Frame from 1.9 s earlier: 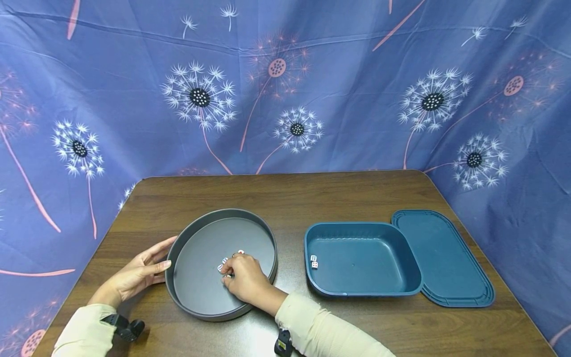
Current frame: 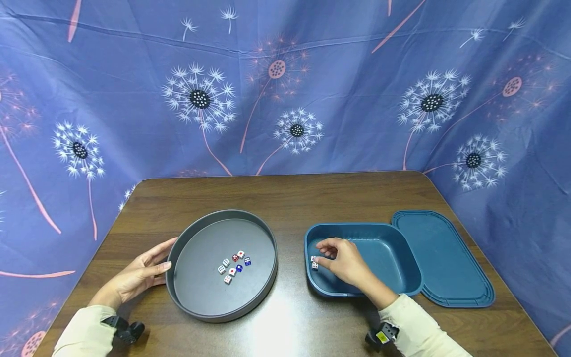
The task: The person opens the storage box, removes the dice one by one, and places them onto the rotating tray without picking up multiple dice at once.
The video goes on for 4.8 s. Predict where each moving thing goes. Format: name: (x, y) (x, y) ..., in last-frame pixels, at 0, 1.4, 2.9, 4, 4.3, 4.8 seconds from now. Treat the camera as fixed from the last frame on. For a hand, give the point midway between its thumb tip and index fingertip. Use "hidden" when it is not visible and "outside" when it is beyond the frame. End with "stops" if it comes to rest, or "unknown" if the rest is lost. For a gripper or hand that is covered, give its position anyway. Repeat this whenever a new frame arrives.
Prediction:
white die: (315, 266) (315, 265) (278, 239) (216, 268) (215, 272) (215, 274)
right hand: (321, 257) (323, 272) (285, 243) (221, 274) (220, 277) (221, 279)

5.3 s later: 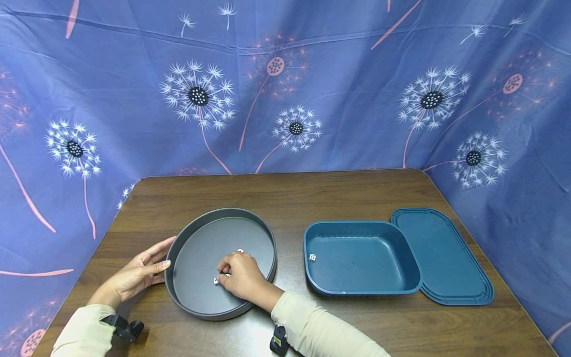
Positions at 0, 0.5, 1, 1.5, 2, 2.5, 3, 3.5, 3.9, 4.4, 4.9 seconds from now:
white die: (312, 257) (312, 257) (312, 257) (312, 257) (312, 257) (313, 258) (312, 256) (314, 255) (318, 241) (286, 231) (249, 243)
right hand: (221, 278) (220, 274) (252, 252) (304, 244) (319, 259) (320, 263) (320, 262) (322, 260) (324, 247) (291, 235) (255, 248)

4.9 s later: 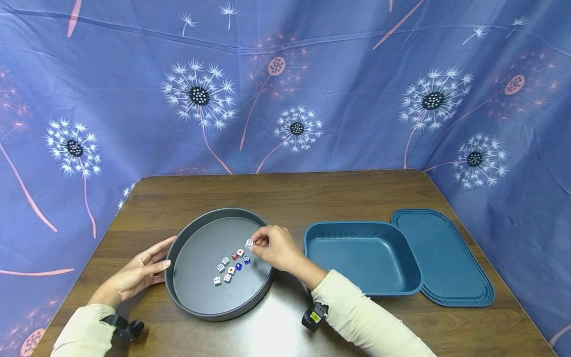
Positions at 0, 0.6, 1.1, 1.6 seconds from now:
white die: (249, 243) (236, 263) (237, 269) hidden
right hand: (255, 248) (242, 267) (241, 273) unknown

